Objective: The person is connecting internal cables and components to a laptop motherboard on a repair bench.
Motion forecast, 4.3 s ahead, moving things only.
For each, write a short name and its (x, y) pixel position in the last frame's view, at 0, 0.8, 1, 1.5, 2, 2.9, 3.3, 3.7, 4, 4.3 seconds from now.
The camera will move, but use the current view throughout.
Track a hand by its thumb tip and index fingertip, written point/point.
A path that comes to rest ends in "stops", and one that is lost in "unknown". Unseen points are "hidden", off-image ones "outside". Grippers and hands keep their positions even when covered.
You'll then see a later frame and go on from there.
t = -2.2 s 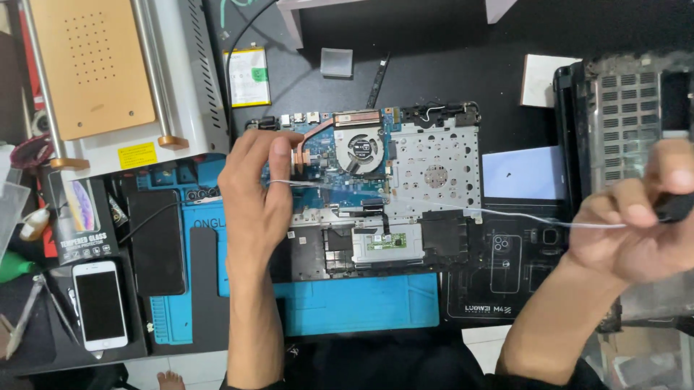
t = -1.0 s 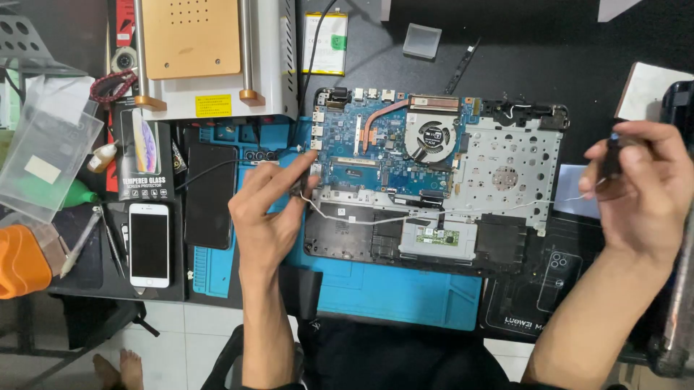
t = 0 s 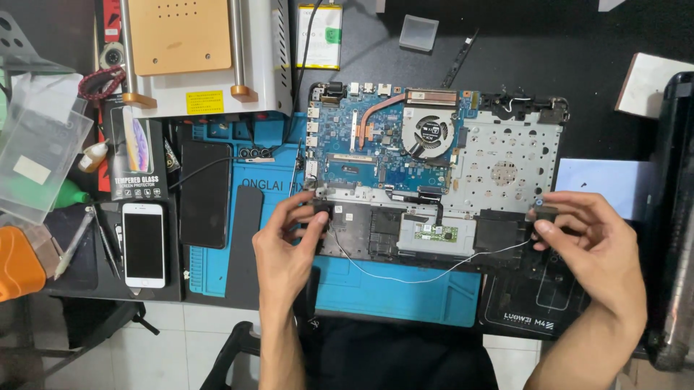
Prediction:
pair of black laptop speakers joined by a white cable: (423, 281) (420, 276) (418, 281) (410, 279) (444, 275) (426, 273) stops
left hand: (324, 216)/(312, 194) (305, 220)/(296, 204) (303, 220)/(296, 204) (305, 217)/(296, 206) (303, 216)/(297, 213) (315, 227)/(302, 218) (315, 228)/(305, 221) (315, 227)/(304, 221) (314, 229)/(305, 225) (314, 229)/(305, 227)
right hand: (542, 226)/(550, 197) (566, 246)/(565, 218) (548, 250)/(552, 221) (541, 225)/(556, 203) (338, 244)/(339, 210) (327, 234)/(321, 213) (329, 230)/(323, 211) (328, 229)/(321, 204) stops

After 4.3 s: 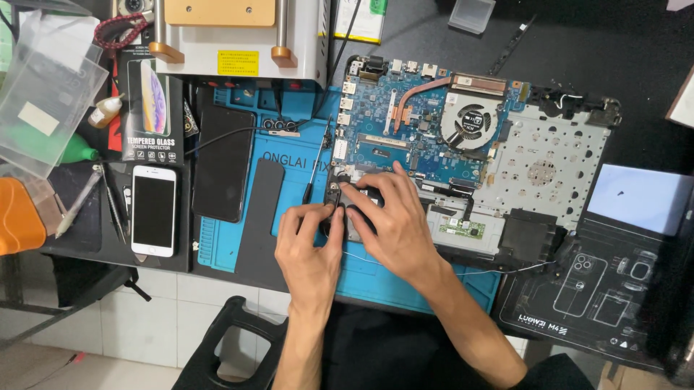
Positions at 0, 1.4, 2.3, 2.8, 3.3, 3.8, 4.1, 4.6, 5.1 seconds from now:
left hand: (338, 213)/(330, 210) (330, 217)/(327, 193) (333, 216)/(334, 168) stops
right hand: (351, 213)/(344, 186) (356, 219)/(355, 196) (350, 182)/(353, 169) (350, 184)/(349, 171) (350, 185)/(347, 172) stops

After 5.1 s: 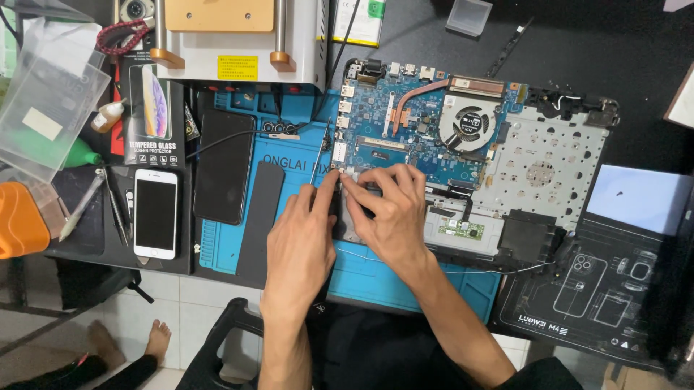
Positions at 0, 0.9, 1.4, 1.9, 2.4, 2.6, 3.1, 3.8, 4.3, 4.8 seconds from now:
left hand: (328, 220)/(331, 171) (329, 221)/(333, 172) (329, 222)/(334, 171) (328, 223)/(335, 171) (320, 230)/(334, 172) (320, 231)/(334, 172) (323, 233)/(334, 171) (322, 224)/(334, 171) stops

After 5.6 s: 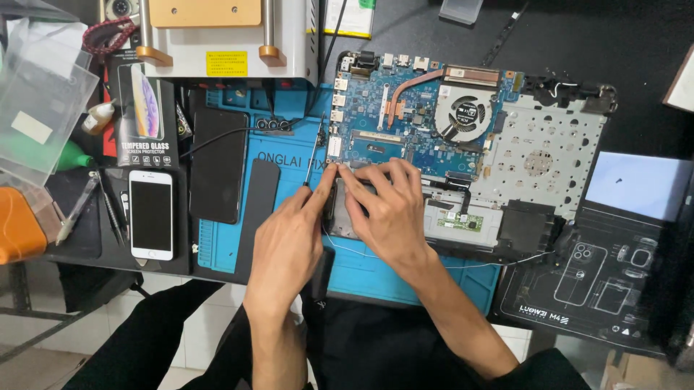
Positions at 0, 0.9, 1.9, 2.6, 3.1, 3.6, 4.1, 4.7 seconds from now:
pair of black laptop speakers joined by a white cable: (447, 268) (456, 270) (434, 258) (436, 259) (435, 259) (435, 259) (442, 261) (463, 273)
left hand: (315, 218)/(329, 165) (303, 232)/(319, 213) (300, 246)/(314, 225) (301, 244)/(314, 225) (301, 248)/(313, 229) (301, 247)/(313, 228) (307, 251)/(323, 225) (323, 278)/(328, 225)
right hand: (350, 191)/(340, 167) (349, 262)/(350, 251) (350, 261)/(328, 246) (352, 259)/(323, 241) (349, 260)/(322, 239) (348, 260)/(324, 242) (358, 251)/(338, 237) (370, 245)/(362, 235)

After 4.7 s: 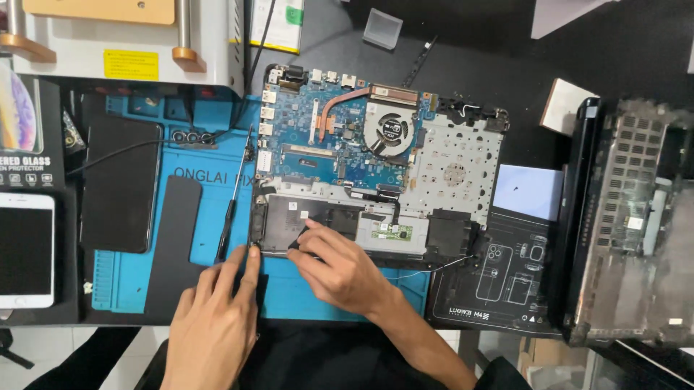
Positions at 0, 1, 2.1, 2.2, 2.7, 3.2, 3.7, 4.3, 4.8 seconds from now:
pair of black laptop speakers joined by a white cable: (390, 280) (404, 280) (440, 281) (458, 282) (407, 271) (394, 267) (387, 273) (399, 282) (393, 278)
left hand: (251, 303)/(255, 245) (273, 299)/(272, 253) (298, 308)/(296, 260) (317, 307)/(314, 261) (279, 299)/(278, 255) (273, 302)/(274, 253) stops
right hand: (300, 262)/(291, 253) (316, 260)/(304, 249) (348, 269)/(338, 260) (365, 269)/(357, 259) (327, 247)/(322, 237) (314, 240)/(310, 233) (298, 255)/(296, 248) (307, 265)/(296, 258) (311, 269)/(295, 262)

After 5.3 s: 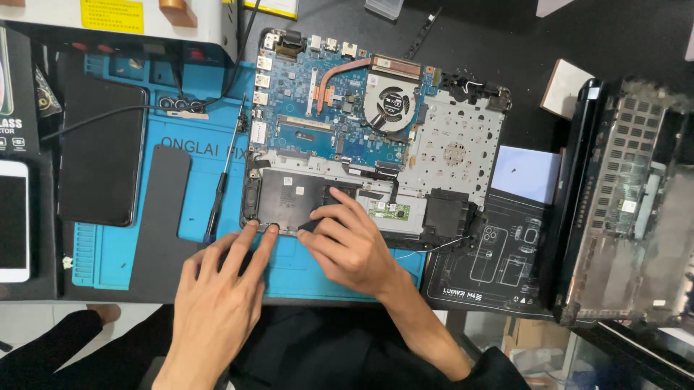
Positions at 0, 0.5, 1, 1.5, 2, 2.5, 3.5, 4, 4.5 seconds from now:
pair of black laptop speakers joined by a white cable: (396, 258) (393, 254) (398, 259) (398, 254) (394, 249) (411, 248) (401, 256) stops
left hand: (258, 281)/(272, 227) (261, 279)/(273, 225) (262, 279)/(274, 226) (271, 275)/(284, 229) (272, 275)/(282, 229) (266, 280)/(273, 230) (294, 274)/(305, 220) (293, 272)/(306, 219) (273, 279)/(304, 222)
right hand: (307, 242)/(301, 237) (310, 228)/(307, 221) (311, 237)/(312, 235) (313, 226)/(313, 222) (312, 223)/(313, 220) (322, 221)/(321, 214) (328, 251)/(323, 239) (328, 258)/(320, 242) (327, 252)/(324, 241)

